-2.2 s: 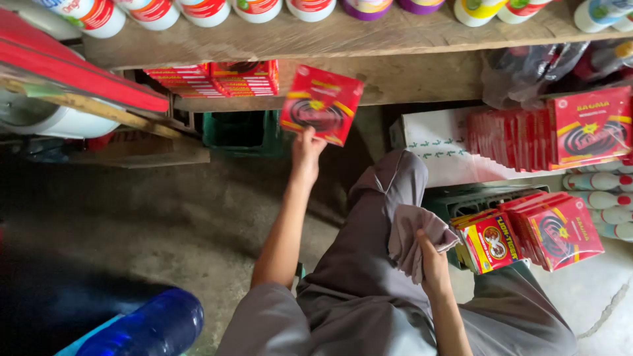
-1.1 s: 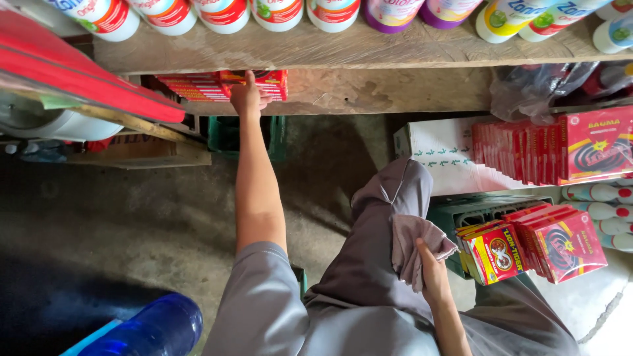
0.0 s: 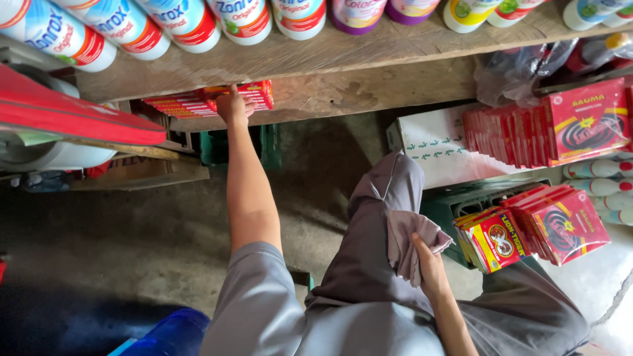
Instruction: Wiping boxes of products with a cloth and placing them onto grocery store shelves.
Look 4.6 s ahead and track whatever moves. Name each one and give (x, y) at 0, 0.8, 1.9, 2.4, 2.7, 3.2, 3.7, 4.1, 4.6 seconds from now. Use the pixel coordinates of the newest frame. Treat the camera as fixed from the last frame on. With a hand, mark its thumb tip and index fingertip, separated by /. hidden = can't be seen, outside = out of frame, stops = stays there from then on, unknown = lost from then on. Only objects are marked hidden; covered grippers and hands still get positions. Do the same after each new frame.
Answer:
red Baoma mosquito coil box: (235, 90) (222, 65) stops
red Baoma mosquito coil box: (572, 226) (572, 226) (545, 231) (556, 235) (569, 260) (517, 287) (500, 264) (521, 302) (547, 281)
pale mauve wiping cloth: (412, 244) (440, 259) (494, 294) (493, 290) (496, 298) (527, 318) (510, 293) (539, 268) (473, 270)
left hand: (231, 80)/(245, 96) (390, 159)/(380, 169) (516, 226)/(495, 203) (521, 220)/(510, 220) (519, 239)/(510, 236) (483, 229)/(507, 257) (469, 224)/(493, 240) (477, 248)/(508, 257) (482, 235)/(513, 233)
right hand: (417, 236)/(409, 232) (448, 262)/(441, 258) (514, 300)/(501, 288) (513, 293)/(501, 280) (528, 301)/(513, 279) (526, 300)/(516, 286) (471, 308)/(506, 279) (483, 276)/(532, 247) (436, 289)/(464, 255)

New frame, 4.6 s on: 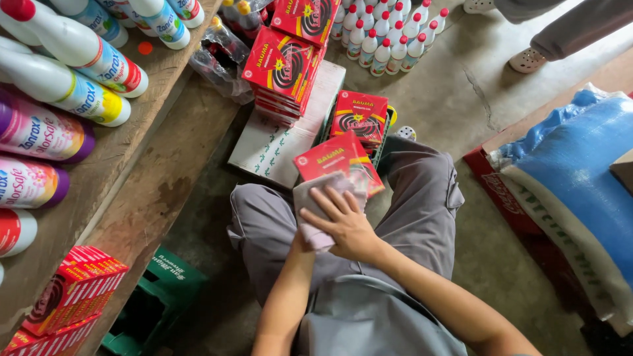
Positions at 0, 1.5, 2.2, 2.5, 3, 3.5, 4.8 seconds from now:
red Baoma mosquito coil box: (338, 174) (339, 193) (350, 194) (331, 178) (360, 159) (337, 138) (345, 172)
pale mauve wiping cloth: (326, 206) (343, 148) (332, 156) (358, 157) (324, 136) (340, 166) (334, 199)
left hand: (299, 185)/(311, 161) (299, 174)/(326, 162) (305, 179)/(327, 166) (288, 169)/(323, 154) (296, 166)/(316, 136) (287, 154)/(318, 133) (311, 171)/(329, 158)
right hand: (328, 241)/(306, 208) (331, 175)/(329, 139) (322, 189)/(316, 152) (346, 189)/(353, 152) (318, 181)/(302, 139) (337, 200)/(331, 158) (337, 222)/(337, 192)

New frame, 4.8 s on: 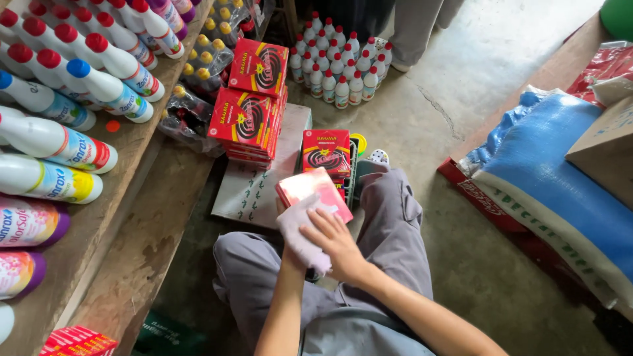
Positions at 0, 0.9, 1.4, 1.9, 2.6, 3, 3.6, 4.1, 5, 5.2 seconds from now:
red Baoma mosquito coil box: (314, 203) (315, 209) (302, 223) (312, 213) (316, 232) (287, 219) (297, 214) (312, 196) (293, 215) (277, 213)
pale mauve wiping cloth: (307, 231) (298, 237) (316, 183) (285, 245) (315, 187) (296, 244) (327, 187) (356, 195) (320, 175) (327, 218)
left hand: (284, 206)/(301, 191) (269, 226)/(294, 202) (271, 229)/(291, 206) (258, 233)/(288, 197) (283, 237)/(300, 213) (250, 227)/(279, 208) (270, 230)/(287, 204) (295, 215)/(282, 204) (282, 236)/(286, 211) (259, 238)/(267, 213)
right hand: (314, 253)/(308, 224) (305, 270)/(289, 233) (313, 209)/(317, 177) (291, 284)/(273, 249) (310, 201)/(319, 176) (309, 276)/(295, 237) (319, 199)/(324, 190) (339, 206)/(338, 191) (310, 193)/(311, 169) (319, 218)/(316, 208)

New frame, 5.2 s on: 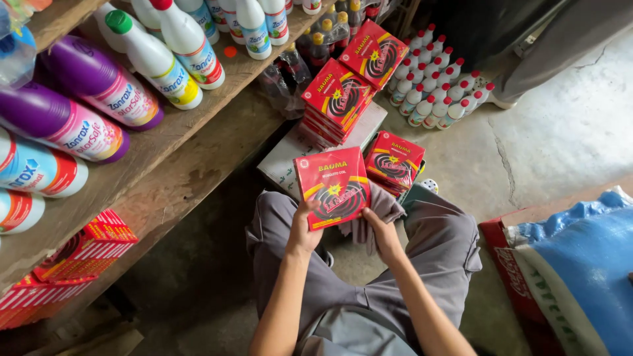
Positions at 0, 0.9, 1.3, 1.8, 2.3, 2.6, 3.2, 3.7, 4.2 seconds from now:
red Baoma mosquito coil box: (333, 188) (213, 227) (103, 253) (101, 260) (109, 249) (113, 252) hidden hidden hidden
pale mauve wiping cloth: (374, 214) (306, 251) (315, 249) (320, 248) (322, 245) (328, 240) (335, 253) (363, 269) (315, 242)
left hand: (315, 201)/(325, 183) (229, 243)/(227, 239) (117, 256)/(114, 255) (96, 253)/(117, 256) (103, 243)/(118, 244) (115, 246)/(121, 245) (316, 242)/(315, 236) (357, 241)/(364, 236) (309, 221)/(305, 218)
right hand: (367, 210)/(366, 200) (305, 250)/(302, 248) (317, 249)/(310, 248) (321, 249)/(315, 247) (322, 243)/(316, 243) (339, 231)/(331, 231) (340, 246)/(334, 245) (366, 275)/(364, 253) (455, 234)/(476, 226)

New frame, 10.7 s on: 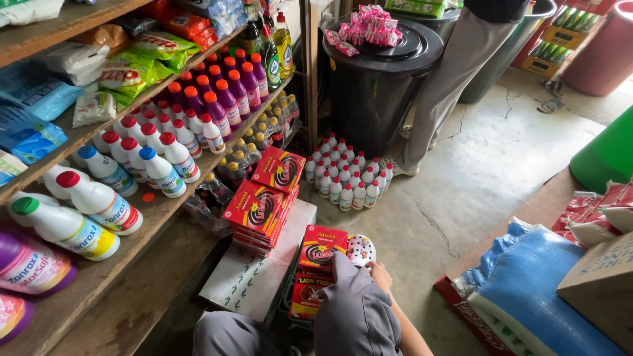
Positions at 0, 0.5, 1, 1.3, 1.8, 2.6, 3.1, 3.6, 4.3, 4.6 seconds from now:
red Baoma mosquito coil box: (323, 248) (323, 248) (323, 248) (323, 248) (323, 248) (319, 244) (313, 251) (315, 307) (324, 320) (274, 317)
pale mauve wiping cloth: hidden hidden (283, 333) (332, 309) (346, 295) (345, 298) (347, 296) (355, 309) (295, 324) (304, 344)
right hand: (366, 272)/(366, 265) (386, 255)/(385, 254) (412, 278)/(404, 267) (331, 337)/(337, 297) (366, 299)/(349, 301) (361, 296)/(350, 293) (365, 292)/(351, 287) (355, 309)/(345, 303) outside/(272, 319) outside/(277, 332)

